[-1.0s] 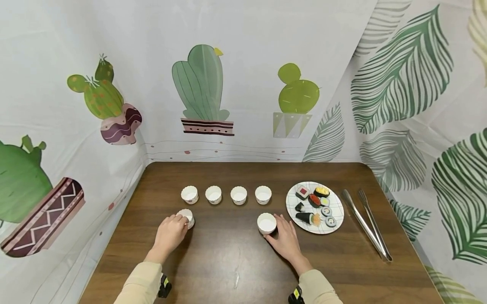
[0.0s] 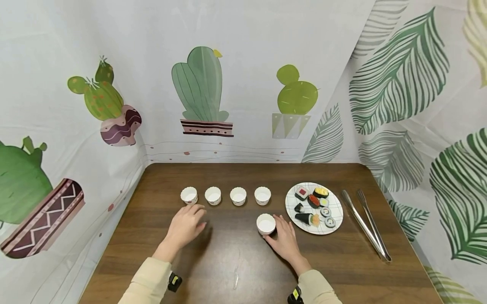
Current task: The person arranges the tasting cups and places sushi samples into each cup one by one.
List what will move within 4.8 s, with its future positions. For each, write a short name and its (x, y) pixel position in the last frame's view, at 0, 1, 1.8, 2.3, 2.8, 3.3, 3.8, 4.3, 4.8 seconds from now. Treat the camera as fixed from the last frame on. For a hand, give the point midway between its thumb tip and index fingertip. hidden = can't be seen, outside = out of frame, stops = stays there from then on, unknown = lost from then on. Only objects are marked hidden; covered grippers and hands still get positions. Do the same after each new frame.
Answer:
white paper tasting cup: (266, 224) (266, 224) (267, 223) (267, 223) (268, 221) (269, 219) (258, 214) (240, 214) (220, 220)
left hand: (205, 218) (263, 225) (268, 232) (267, 233) (269, 231) (270, 229) (257, 223) (241, 222) (220, 229)

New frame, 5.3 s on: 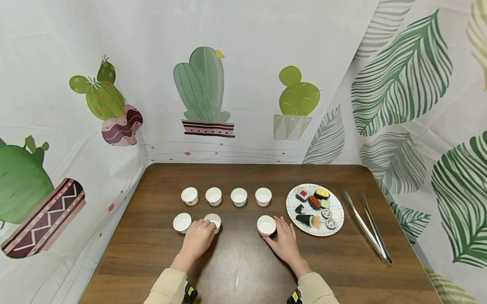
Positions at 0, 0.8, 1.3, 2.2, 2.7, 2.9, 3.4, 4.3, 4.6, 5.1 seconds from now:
left hand: (213, 231) (213, 229) (221, 223) (258, 225) (269, 231) (270, 232) (269, 235) (268, 233) (268, 232) (265, 228)

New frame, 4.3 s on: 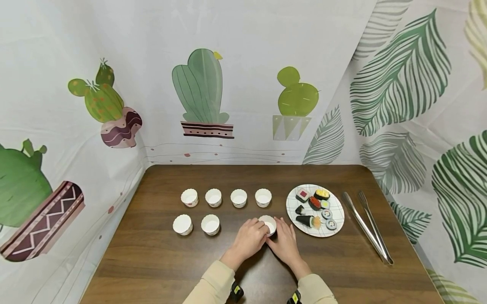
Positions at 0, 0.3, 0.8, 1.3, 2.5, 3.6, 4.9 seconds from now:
white paper tasting cup: (268, 225) (268, 224) (264, 220) (252, 217) (242, 224) stops
left hand: (268, 235) (268, 234) (265, 229) (252, 226) (242, 232) (242, 230) (220, 222)

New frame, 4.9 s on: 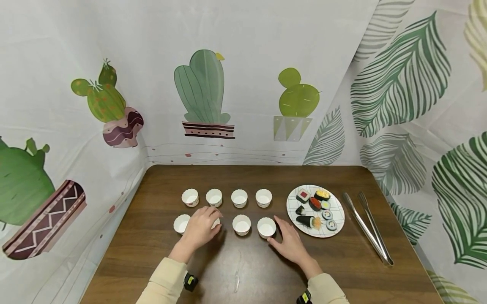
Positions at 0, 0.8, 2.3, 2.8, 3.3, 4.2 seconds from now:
left hand: (221, 221) (205, 211) (192, 196) stops
right hand: (273, 229) (277, 226) (308, 227) (326, 225) (342, 225) (364, 228)

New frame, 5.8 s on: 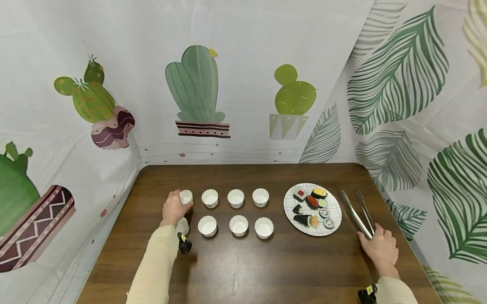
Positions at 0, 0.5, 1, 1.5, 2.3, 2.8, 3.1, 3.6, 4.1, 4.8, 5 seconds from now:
metal tongs: (365, 224) (366, 224) (367, 224) (367, 224) (368, 220) (363, 214) (357, 212) (351, 209) (347, 207) (344, 204) (344, 203)
right hand: (372, 230) (374, 233) (378, 232) (377, 231) (379, 226) (373, 221) (368, 219) (361, 215) (357, 212) stops

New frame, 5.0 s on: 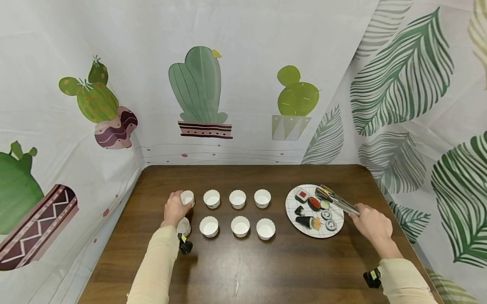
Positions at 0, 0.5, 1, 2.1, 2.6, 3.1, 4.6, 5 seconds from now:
metal tongs: (346, 205) (347, 204) (348, 202) (319, 190) (295, 188) (276, 187) (222, 186) (213, 190)
yellow-topped sushi piece: (323, 193) (323, 193) (324, 190) (296, 180) (272, 180) (253, 179) (199, 182) (191, 188)
right hand: (357, 212) (357, 211) (357, 208) (329, 194) (305, 192) (285, 190) (229, 188) (221, 191)

